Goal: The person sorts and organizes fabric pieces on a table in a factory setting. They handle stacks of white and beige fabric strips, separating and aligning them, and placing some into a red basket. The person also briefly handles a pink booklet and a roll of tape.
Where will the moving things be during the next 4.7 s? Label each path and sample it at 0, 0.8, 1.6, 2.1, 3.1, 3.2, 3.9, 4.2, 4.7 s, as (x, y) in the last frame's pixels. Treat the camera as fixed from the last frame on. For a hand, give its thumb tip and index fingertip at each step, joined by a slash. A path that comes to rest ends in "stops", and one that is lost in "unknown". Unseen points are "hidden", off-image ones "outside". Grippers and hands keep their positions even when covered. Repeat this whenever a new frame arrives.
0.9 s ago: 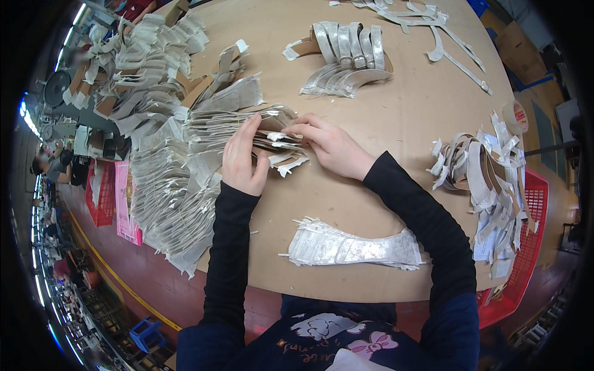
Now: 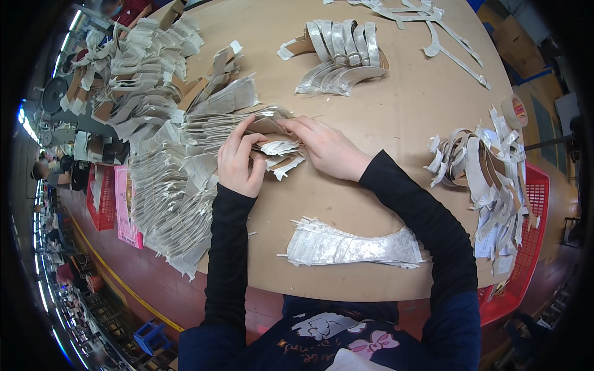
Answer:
small bunch of flat silver fabric pieces: hidden hidden hidden hidden hidden hidden (272, 131) (291, 127) (359, 150)
left hand: (256, 158)/(261, 140) (257, 160)/(260, 140) (255, 159)/(256, 124) (256, 161)/(253, 122) (261, 165)/(256, 148) (261, 166)/(256, 147) (257, 154)/(257, 126) (260, 151)/(257, 125) (255, 142)/(255, 120)
right hand: (304, 142)/(284, 124) (305, 142)/(282, 122) (304, 138)/(285, 118) (305, 138)/(285, 117) (291, 134)/(278, 118) (289, 135)/(274, 119) (289, 124)/(282, 121) (315, 124)/(312, 119) (403, 171)/(394, 169)

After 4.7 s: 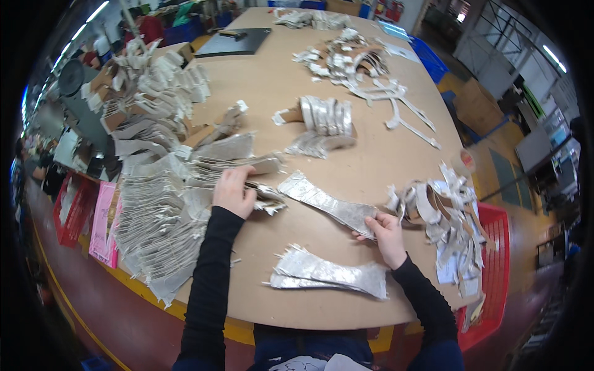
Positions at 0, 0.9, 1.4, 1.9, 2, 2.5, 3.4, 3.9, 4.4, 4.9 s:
small bunch of flat silver fabric pieces: (329, 205) (377, 235) (370, 230) (371, 232) (377, 226) (324, 266) (334, 267) stops
small bunch of curled silver buckle straps: (343, 121) (343, 121) (343, 121) (343, 121) (343, 121) (343, 121) (343, 120) (381, 110) (479, 208) (406, 271)
left hand: (247, 188)/(250, 169) (375, 366)/(381, 363) (365, 350)/(373, 341) (279, 283)/(284, 278) (260, 278)/(266, 271) (256, 270)/(261, 262) (310, 201)/(315, 198) (313, 200)/(319, 199) (303, 201)/(309, 197) (294, 199)/(299, 195)
right hand: (367, 217)/(359, 218) (423, 260)/(423, 255) (406, 242)/(412, 224) (385, 254)/(389, 235) (386, 249)/(391, 228) (342, 292)/(337, 256) (338, 123)/(349, 120) (381, 95)/(382, 98) (502, 203)/(486, 194) (422, 276)/(429, 261)

